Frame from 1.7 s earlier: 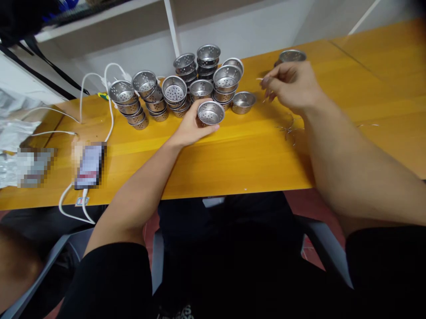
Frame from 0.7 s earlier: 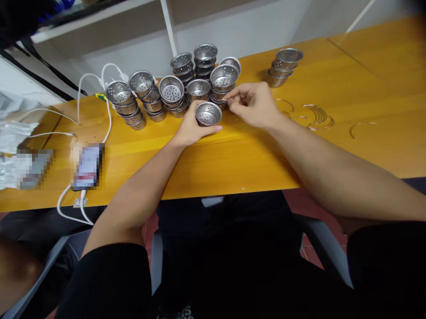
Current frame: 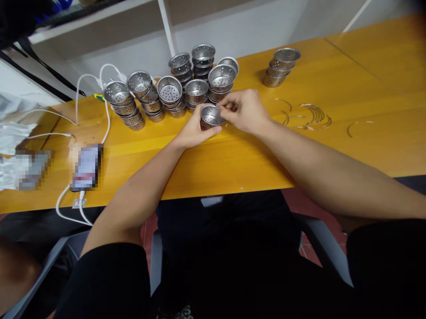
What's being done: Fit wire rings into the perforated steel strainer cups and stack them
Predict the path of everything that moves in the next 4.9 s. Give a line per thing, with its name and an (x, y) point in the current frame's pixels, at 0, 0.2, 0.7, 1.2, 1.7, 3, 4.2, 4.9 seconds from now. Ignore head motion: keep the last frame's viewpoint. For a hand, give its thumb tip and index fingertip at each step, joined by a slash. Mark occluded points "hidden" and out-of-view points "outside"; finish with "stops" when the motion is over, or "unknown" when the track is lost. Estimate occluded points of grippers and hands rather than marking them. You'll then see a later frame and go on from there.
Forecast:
perforated steel strainer cup: (211, 117) (213, 118) (209, 118) (210, 119) (210, 119) (208, 117) (231, 87) (242, 91)
thin curved wire ring: (220, 113) (220, 114) (216, 115) (214, 118) (214, 119) (210, 115) hidden hidden
right hand: (209, 115)/(217, 112) (208, 114)/(216, 112) (213, 116)/(217, 113) (214, 127)/(222, 116) (214, 128)/(222, 118) (216, 113)/(216, 110) (233, 105)/(244, 98) (243, 107)/(248, 100)

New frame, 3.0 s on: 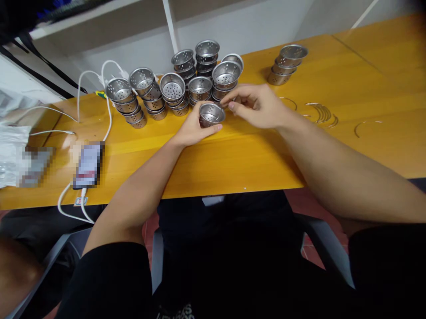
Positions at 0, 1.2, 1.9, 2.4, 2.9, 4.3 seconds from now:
perforated steel strainer cup: (212, 115) (237, 84) (246, 89) stops
left hand: (220, 131)/(214, 105) (223, 131)/(215, 105) (220, 131)/(216, 114) stops
right hand: (220, 111)/(220, 108) (238, 103)/(248, 97) (246, 105)/(252, 98) unknown

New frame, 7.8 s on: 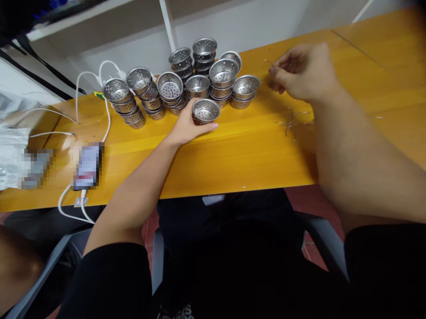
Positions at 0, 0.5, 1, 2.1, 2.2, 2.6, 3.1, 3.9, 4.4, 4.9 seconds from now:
perforated steel strainer cup: (206, 113) (208, 111) (208, 109) (211, 112) (211, 112) (213, 113) (211, 113) (209, 113) (208, 111) (222, 91)
thin curved wire ring: (272, 67) (239, 81) (229, 92) (221, 106) (221, 106) (221, 106) (215, 115) (215, 110) (210, 110) hidden
left hand: (213, 131)/(207, 102) (215, 126)/(207, 96) (216, 125)/(208, 98) (224, 131)/(213, 100) (224, 130)/(212, 101) (225, 129)/(214, 100) (221, 127)/(215, 103) (218, 125)/(211, 102) stops
right hand: (264, 78)/(268, 76) (232, 84)/(233, 78) (217, 101)/(224, 99) (211, 111)/(218, 109) (213, 110)/(217, 109) (211, 111)/(217, 106) (217, 120)/(223, 110) (215, 114)/(217, 106) (215, 123)/(217, 116) (227, 106)/(235, 100)

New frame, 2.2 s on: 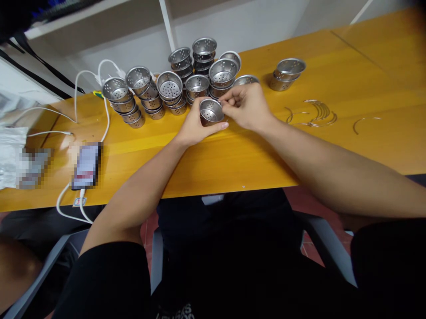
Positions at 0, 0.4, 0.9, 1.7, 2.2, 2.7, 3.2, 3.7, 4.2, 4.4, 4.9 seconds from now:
perforated steel strainer cup: (211, 112) (212, 113) (210, 113) (208, 112) (208, 111) (222, 91) (250, 75) stops
thin curved wire ring: (220, 105) (220, 106) (215, 115) (215, 110) (210, 110) hidden hidden hidden hidden hidden hidden
left hand: (223, 130)/(212, 101) (225, 129)/(214, 100) (220, 127)/(214, 103) (218, 125)/(210, 102) (215, 127)/(209, 99) (216, 127)/(210, 96) (215, 123)/(210, 99) stops
right hand: (212, 110)/(217, 109) (211, 111)/(216, 106) (216, 120)/(222, 110) (215, 114)/(217, 106) (215, 123)/(216, 116) (226, 106)/(235, 100) (249, 88)/(259, 82) (235, 101)/(246, 64) (276, 80)/(287, 78) unknown

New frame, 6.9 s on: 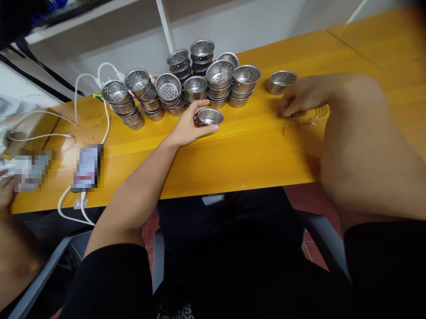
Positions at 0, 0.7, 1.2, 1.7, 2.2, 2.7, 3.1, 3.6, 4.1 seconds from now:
perforated steel strainer cup: (242, 90) (242, 90) (242, 90) (243, 85) (244, 81) stops
perforated steel strainer cup: (210, 119) (207, 116) (202, 113) (203, 115) (205, 112) (204, 111) (207, 111) (212, 114) (213, 115)
perforated steel strainer cup: (238, 100) (238, 100) (238, 100) (237, 94) (238, 88) stops
thin curved wire ring: (281, 116) (266, 98) (254, 111) (256, 107) (252, 109) (230, 104) (224, 103) (219, 110) (219, 112)
right hand: (284, 115)/(285, 117) (266, 92)/(261, 88) (250, 110)/(242, 105) (254, 106)/(245, 97) (248, 106)/(244, 107) (214, 104)/(225, 101) (213, 105)/(226, 103) (212, 114)/(222, 109) (207, 114)/(223, 108)

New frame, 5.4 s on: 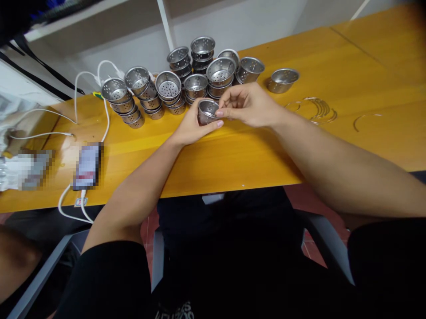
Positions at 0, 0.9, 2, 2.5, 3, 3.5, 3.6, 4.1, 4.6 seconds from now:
perforated steel strainer cup: (208, 113) (207, 111) (241, 95) stops
perforated steel strainer cup: (283, 81) (283, 81) hidden (284, 78) (270, 72) (218, 116) (218, 116) (218, 117) (214, 115)
thin curved wire ring: (211, 114) (208, 112) (242, 93) stops
thin curved wire ring: (292, 105) (292, 105) hidden hidden hidden hidden hidden (281, 104) (280, 90)
right hand: (213, 121)/(221, 111) (213, 128)/(210, 120) (250, 106)/(253, 95) (270, 91)/(294, 63) (255, 103)/(253, 71) (253, 124)/(250, 109) (277, 116)/(272, 105) (285, 105)/(285, 104) (293, 89)/(287, 89)

